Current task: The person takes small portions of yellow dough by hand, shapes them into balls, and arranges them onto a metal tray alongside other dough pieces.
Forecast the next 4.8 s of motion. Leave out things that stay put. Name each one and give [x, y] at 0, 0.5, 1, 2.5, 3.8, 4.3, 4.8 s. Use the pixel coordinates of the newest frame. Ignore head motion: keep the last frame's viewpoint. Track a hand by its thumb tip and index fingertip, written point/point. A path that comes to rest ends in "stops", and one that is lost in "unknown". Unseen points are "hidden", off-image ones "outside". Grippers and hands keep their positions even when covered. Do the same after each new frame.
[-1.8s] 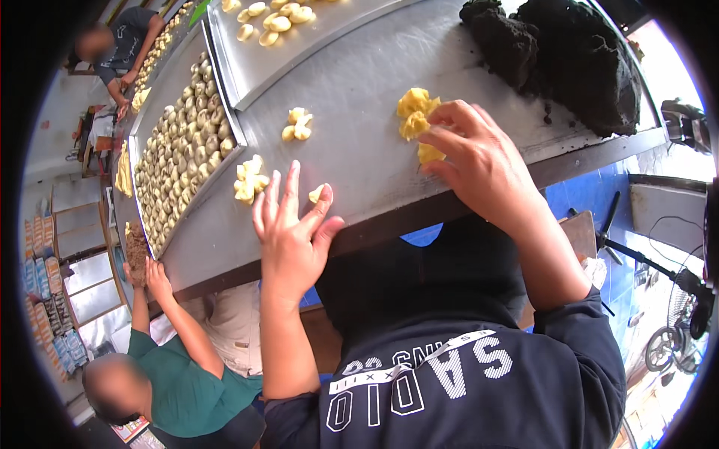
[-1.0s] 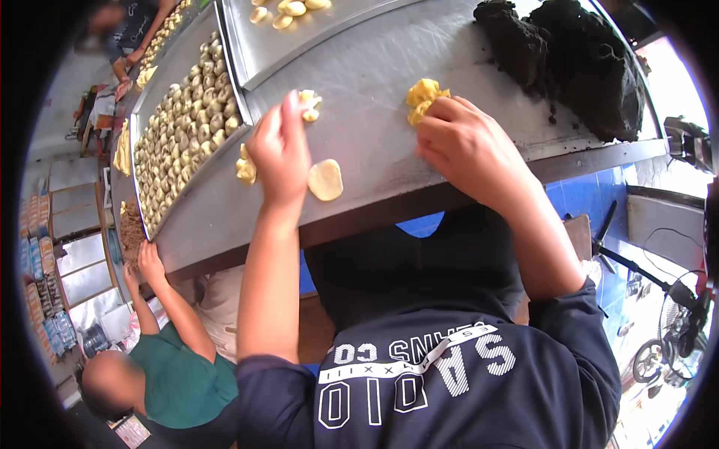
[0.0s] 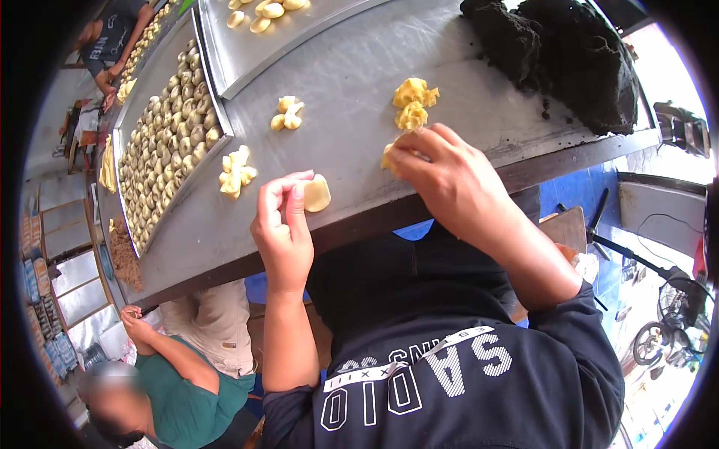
pale dough piece: [316, 193] [324, 175] [347, 212] [331, 199] [356, 225] [310, 199] [315, 190]
small portion of yellow dough: [390, 158] [334, 184] [350, 210] hidden hidden hidden hidden
small lump of yellow dough: [413, 102] [413, 102] [413, 102] [422, 97] [413, 101] [401, 122] [389, 142]
left hand: [300, 185]/[297, 173] [338, 179]/[333, 157] [389, 230]/[349, 203] [314, 179]/[330, 185] [401, 249]/[364, 218] [273, 171]/[325, 201] [327, 183]/[328, 182]
right hand: [410, 176]/[396, 160] [356, 192]/[351, 176] [365, 214]/[339, 174] [404, 154]/[395, 145] [366, 216]/[355, 168] [430, 137]/[404, 117] [393, 148]/[386, 131]

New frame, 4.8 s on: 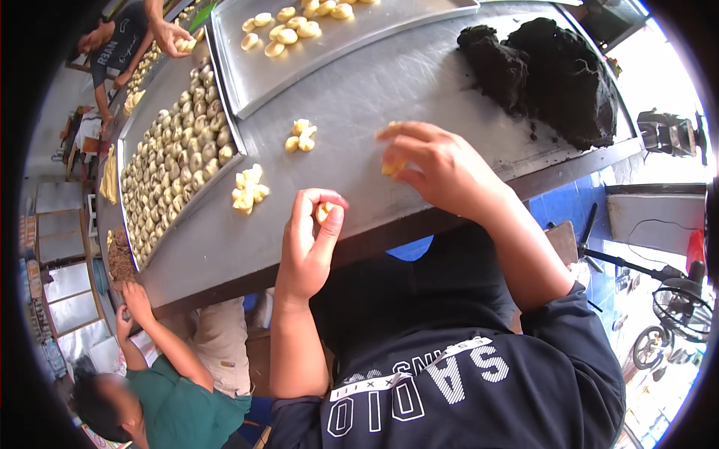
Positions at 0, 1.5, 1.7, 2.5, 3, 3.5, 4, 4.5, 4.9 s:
small portion of yellow dough: hidden hidden hidden hidden hidden hidden [422, 163] [433, 172] [372, 197]
small lump of yellow dough: [392, 167] [408, 158] [406, 157] [427, 147] [412, 142] stops
left hand: [336, 205]/[336, 204] [329, 209]/[319, 207] [332, 187]/[327, 181] [289, 171]/[284, 163] [306, 199]/[300, 192] [327, 226]/[323, 205] [375, 129]/[356, 146] [308, 215]/[298, 205] [303, 198]/[297, 182]
right hand: [395, 173]/[388, 157] [421, 167]/[415, 162] [413, 168]/[411, 157] [427, 183]/[421, 172] [416, 171]/[412, 159] [422, 179]/[419, 166] [425, 172]/[427, 157] [441, 172]/[438, 159] [387, 213]/[375, 190]

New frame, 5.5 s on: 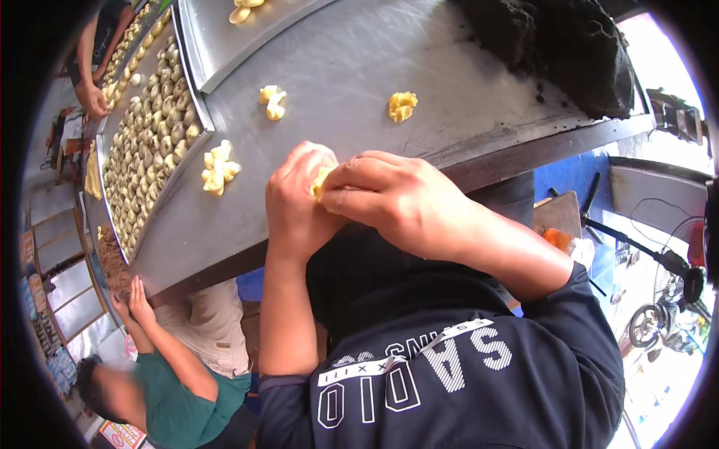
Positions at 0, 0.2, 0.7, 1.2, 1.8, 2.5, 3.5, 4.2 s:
pale dough piece: [320, 183] [332, 203] [314, 175] [329, 205] [269, 191] [320, 173] [310, 183] [301, 186]
small portion of yellow dough: [324, 180] [333, 201] hidden hidden hidden hidden hidden hidden
small lump of yellow dough: [402, 106] [402, 106] [387, 102] [350, 117] [365, 123] [380, 129] [382, 135] [383, 136]
left hand: [358, 181]/[327, 170] [380, 228]/[344, 191] [340, 184]/[330, 169] [379, 217]/[341, 196] [281, 168]/[296, 187] [313, 173]/[300, 136] [307, 184]/[301, 177] [313, 212]/[284, 165]
right hand: [356, 216]/[339, 205] [353, 192]/[330, 160] [406, 123]/[393, 102] [348, 199]/[332, 154] [375, 160]/[362, 154] [392, 136]/[390, 126] stops

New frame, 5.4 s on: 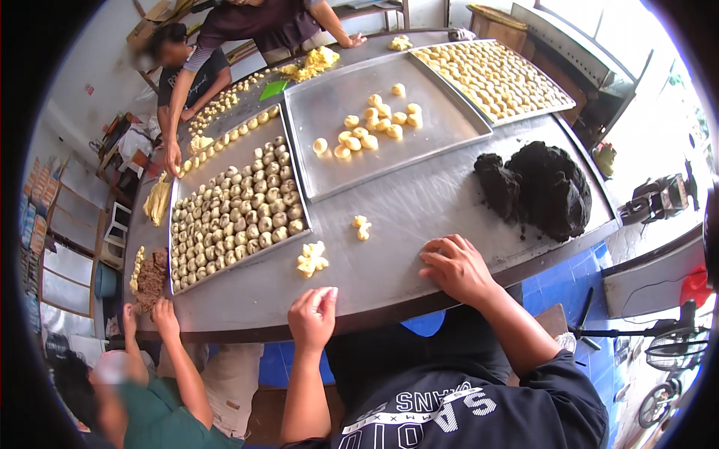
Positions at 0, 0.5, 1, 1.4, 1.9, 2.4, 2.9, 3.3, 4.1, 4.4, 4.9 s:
left hand: [333, 291]/[330, 293] [340, 288]/[337, 294] [339, 289]/[335, 292] [334, 297]/[330, 298] [339, 302]/[334, 303] [332, 292]/[329, 294] [365, 297]/[358, 282] [353, 286]/[347, 275] [315, 277]/[305, 282] [312, 253]/[299, 250] [300, 260]/[300, 249]
right hand: [427, 272]/[424, 255] [364, 139]/[363, 123] [349, 130]/[340, 109] [330, 97]/[327, 73] [341, 85]/[349, 73] [313, 162]/[311, 145] [433, 255]/[430, 246] [429, 252]/[428, 244] [386, 262]/[380, 249] [326, 246]/[326, 239] [333, 235]/[329, 233]

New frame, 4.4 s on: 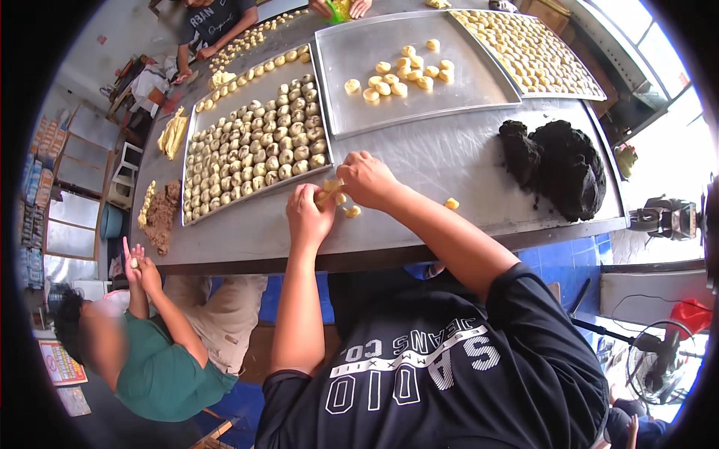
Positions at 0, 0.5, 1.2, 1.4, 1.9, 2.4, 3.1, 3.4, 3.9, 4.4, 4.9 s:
clump of pale dough pieces: [329, 193] [332, 196] [327, 196] [298, 213] [315, 206] [323, 207] [332, 206] [332, 207] [339, 199] [341, 196] [320, 206]
small clump of pale dough pieces: [352, 211] [352, 211] [352, 211] [353, 215] [357, 224] stops
left hand: [330, 191]/[317, 187] [318, 196]/[319, 185] [341, 218]/[336, 210] [352, 211]/[346, 204] [364, 228]/[360, 214] [335, 211]/[318, 198] [340, 214]/[330, 190] [330, 216]/[325, 192] [339, 207]/[339, 202] [339, 200]/[340, 198] [309, 211]/[311, 207]
right hand: [344, 185]/[345, 178] [353, 175]/[350, 172] [441, 211]/[441, 196] [442, 216]/[439, 207] [452, 212]/[449, 199] [338, 196]/[333, 186] [343, 210]/[337, 195] [343, 203]/[336, 194] [343, 192]/[336, 185] [344, 204]/[332, 170] [358, 191]/[348, 181]

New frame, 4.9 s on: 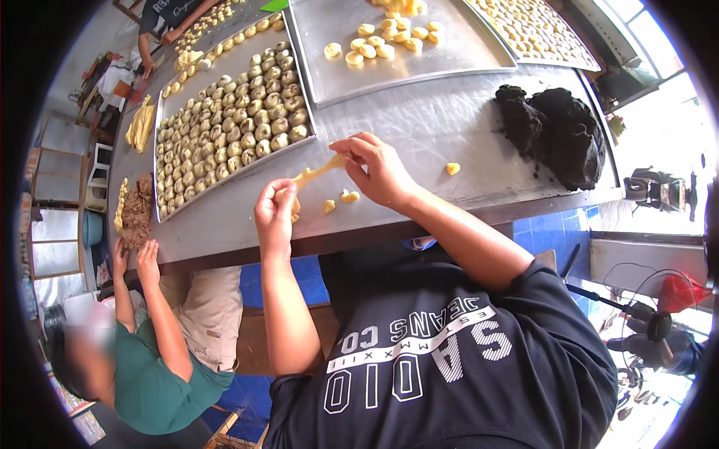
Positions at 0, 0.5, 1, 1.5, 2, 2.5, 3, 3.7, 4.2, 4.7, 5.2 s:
clump of pale dough pieces: [306, 180] [320, 181] [309, 188] [306, 199] [318, 191] [310, 195] [312, 180] [315, 182] [318, 175] [309, 191] [328, 165]
left hand: [294, 185]/[295, 181] [323, 189]/[317, 185] [300, 179]/[303, 167] [301, 180]/[303, 172] [305, 177]/[305, 169] [290, 180]/[286, 174] [309, 184]/[304, 175] [301, 189]/[304, 185] [323, 185]/[307, 173] [290, 190]/[288, 181] [326, 183]/[310, 166]
right hand: [349, 159]/[336, 148] [320, 176]/[320, 165] [315, 187]/[308, 170] [322, 139]/[322, 122] [319, 185]/[315, 171] [315, 206]/[305, 183] [316, 185]/[307, 163] [324, 174]/[311, 160] [323, 167]/[315, 160] [315, 196]/[311, 181] [329, 162]/[329, 159]

